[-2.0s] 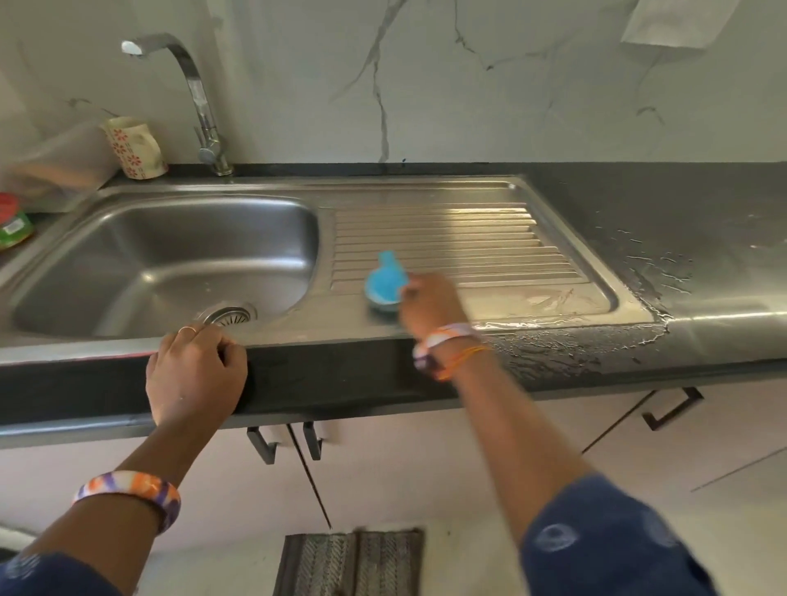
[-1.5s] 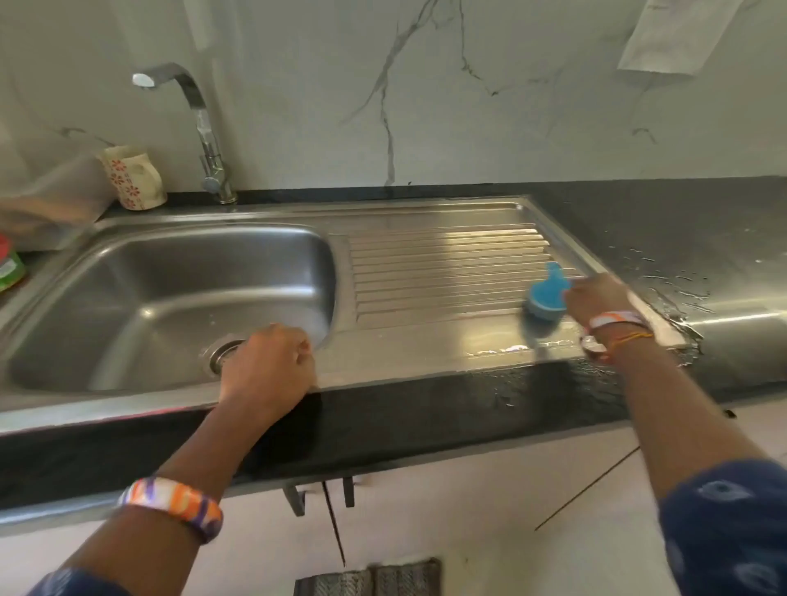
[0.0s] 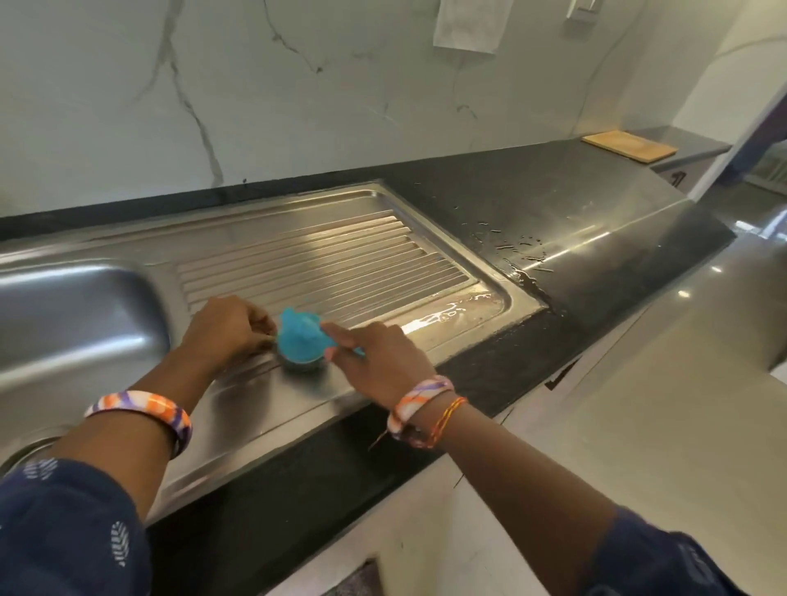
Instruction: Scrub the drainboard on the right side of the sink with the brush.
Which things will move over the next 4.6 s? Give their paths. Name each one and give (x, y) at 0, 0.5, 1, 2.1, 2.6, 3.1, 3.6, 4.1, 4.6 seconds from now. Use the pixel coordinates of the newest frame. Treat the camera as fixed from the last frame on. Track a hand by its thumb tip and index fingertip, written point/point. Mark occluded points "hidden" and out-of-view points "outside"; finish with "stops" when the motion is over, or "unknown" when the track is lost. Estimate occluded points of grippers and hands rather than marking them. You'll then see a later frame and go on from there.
blue scrub brush: (303, 338) (322, 338) (442, 284) (490, 275) (450, 319) (515, 292) (416, 320) (371, 346) (371, 319)
right hand: (350, 329)/(341, 308) (351, 343)/(341, 326) (433, 301)/(431, 289) (513, 266)/(509, 271) (487, 297)/(490, 300) (519, 273)/(526, 274) (440, 304)/(443, 312) (405, 331)/(390, 327) (395, 304)/(383, 300)

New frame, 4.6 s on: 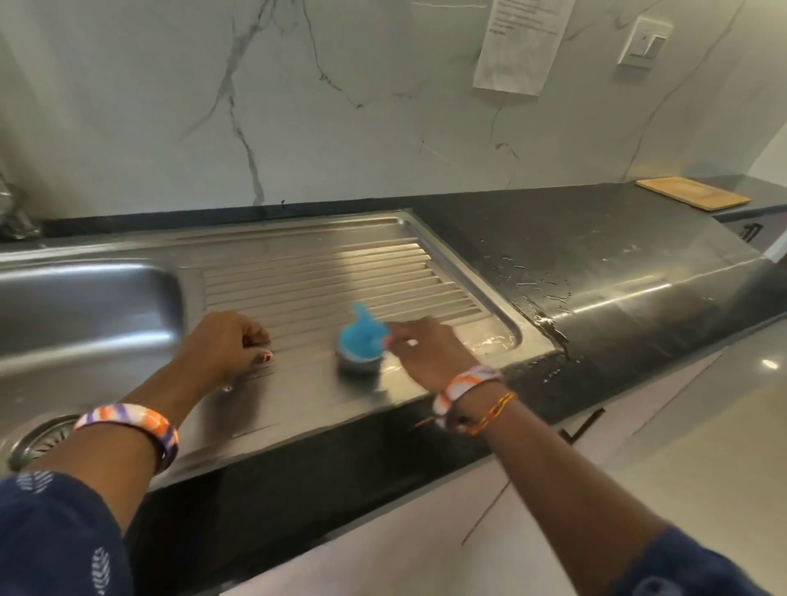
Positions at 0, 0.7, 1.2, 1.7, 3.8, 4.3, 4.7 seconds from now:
blue scrub brush: (363, 338) (407, 280) (457, 266) (514, 321) (228, 250) (289, 240) (403, 228)
left hand: (270, 352)/(266, 336) (261, 352)/(231, 340) (260, 356)/(230, 342) (268, 355)/(249, 341) (228, 324)/(210, 295) (223, 327)/(205, 307) (230, 318)/(210, 299)
right hand: (387, 326)/(379, 321) (428, 275)/(427, 277) (461, 262)/(465, 264) (533, 312)/(525, 306) (284, 245)/(283, 250) (305, 234)/(307, 241) (416, 226)/(424, 233)

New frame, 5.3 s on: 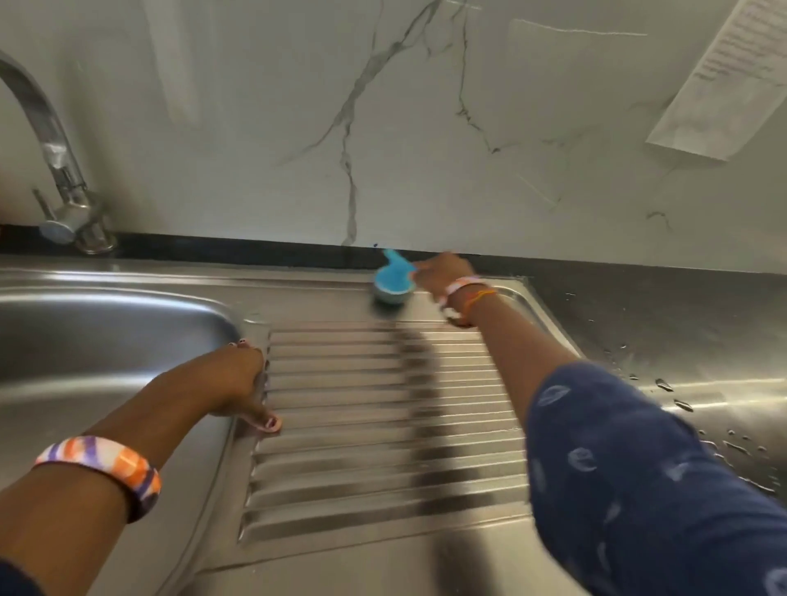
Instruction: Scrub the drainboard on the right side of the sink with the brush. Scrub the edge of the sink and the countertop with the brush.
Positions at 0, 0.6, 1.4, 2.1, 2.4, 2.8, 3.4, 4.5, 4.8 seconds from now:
blue scrub brush: (395, 278) (676, 492) outside outside outside outside outside hidden outside
left hand: (285, 418)/(260, 381) (253, 489)/(237, 465) outside outside outside outside unknown
right hand: (416, 272)/(415, 273) (707, 501)/(707, 487) outside outside outside outside (227, 592)/outside outside outside

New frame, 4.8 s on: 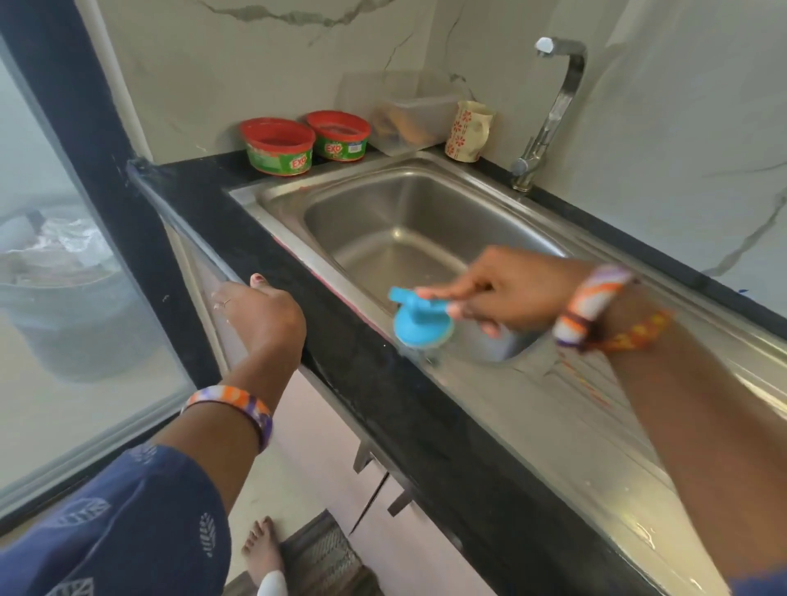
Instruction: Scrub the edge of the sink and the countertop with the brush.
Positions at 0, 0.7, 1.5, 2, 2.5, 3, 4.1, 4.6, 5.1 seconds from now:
blue scrub brush: (423, 320) (392, 303) (403, 281) (597, 433) (621, 492) (551, 413) (263, 191) (258, 190) (265, 197)
left hand: (249, 276)/(226, 287) (250, 276)/(223, 280) (248, 276)/(222, 282) (246, 274)/(219, 278) (249, 275)/(219, 284) (248, 277)/(212, 280) (200, 229)/(197, 253) (204, 226)/(206, 254) (202, 227)/(215, 258)
right hand: (441, 301)/(407, 290) (400, 277)/(372, 261) (424, 280)/(406, 258) (661, 443)/(595, 403) (662, 474)/(593, 435) (583, 394)/(540, 372) (290, 195)/(279, 200) (271, 181)/(256, 173) (271, 179)/(258, 176)

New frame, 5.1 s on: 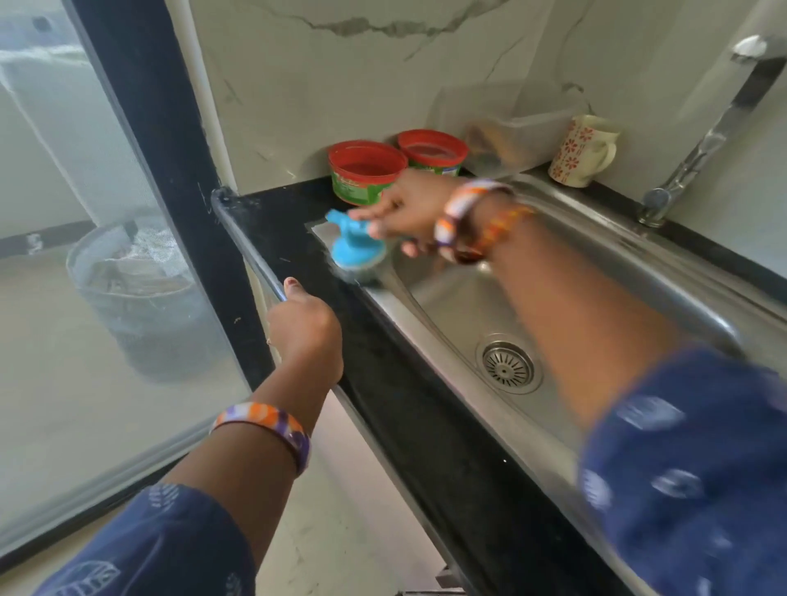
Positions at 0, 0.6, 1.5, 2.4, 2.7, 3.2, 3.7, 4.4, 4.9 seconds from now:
blue scrub brush: (357, 246) (347, 229) (371, 237) (540, 371) (376, 228) (414, 244) (458, 309) (472, 312) (529, 341)
left hand: (284, 279)/(293, 307) (283, 283)/(290, 311) (321, 283)/(305, 250) (320, 279)/(307, 249) (319, 282)/(306, 255) (316, 277)/(305, 254) (316, 277)/(305, 250) (319, 279)/(306, 252) (316, 282)/(304, 245)
right hand: (367, 227)/(349, 219) (357, 215)/(341, 203) (434, 255)/(415, 239) (542, 324)/(498, 322) (407, 242)/(384, 234) (427, 241)/(404, 233) (467, 299)/(446, 300) (484, 274)/(455, 262) (526, 293)/(489, 263)

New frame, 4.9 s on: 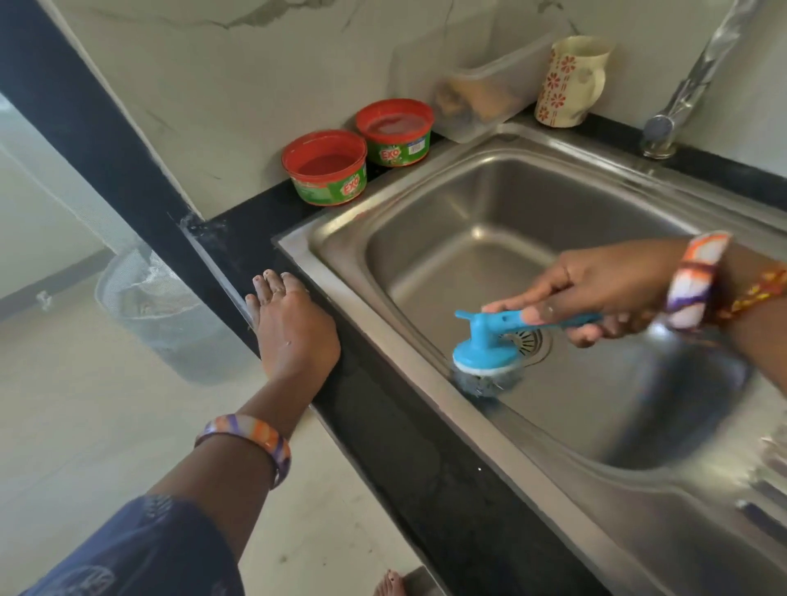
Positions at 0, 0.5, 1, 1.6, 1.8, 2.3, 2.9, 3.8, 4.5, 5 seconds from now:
blue scrub brush: (488, 349) (447, 324) (343, 250) (373, 275) (617, 477) (462, 346) (341, 248) (387, 116) (384, 76) (365, 199)
left hand: (286, 302)/(271, 265) (287, 304)/(275, 268) (291, 308)/(275, 276) (291, 304)/(277, 278) (293, 303)/(278, 273) (291, 302)/(276, 275) (298, 282)/(300, 270) (387, 150)/(387, 132) (337, 129)/(343, 128) (289, 244)/(292, 225)
right hand: (479, 298)/(438, 269) (455, 283)/(416, 260) (370, 251)/(349, 237) (413, 269)/(397, 260) (668, 440)/(586, 416) (525, 345)/(491, 322) (362, 231)/(350, 210) (396, 110)/(398, 99) (408, 73)/(406, 47) (396, 203)/(381, 175)

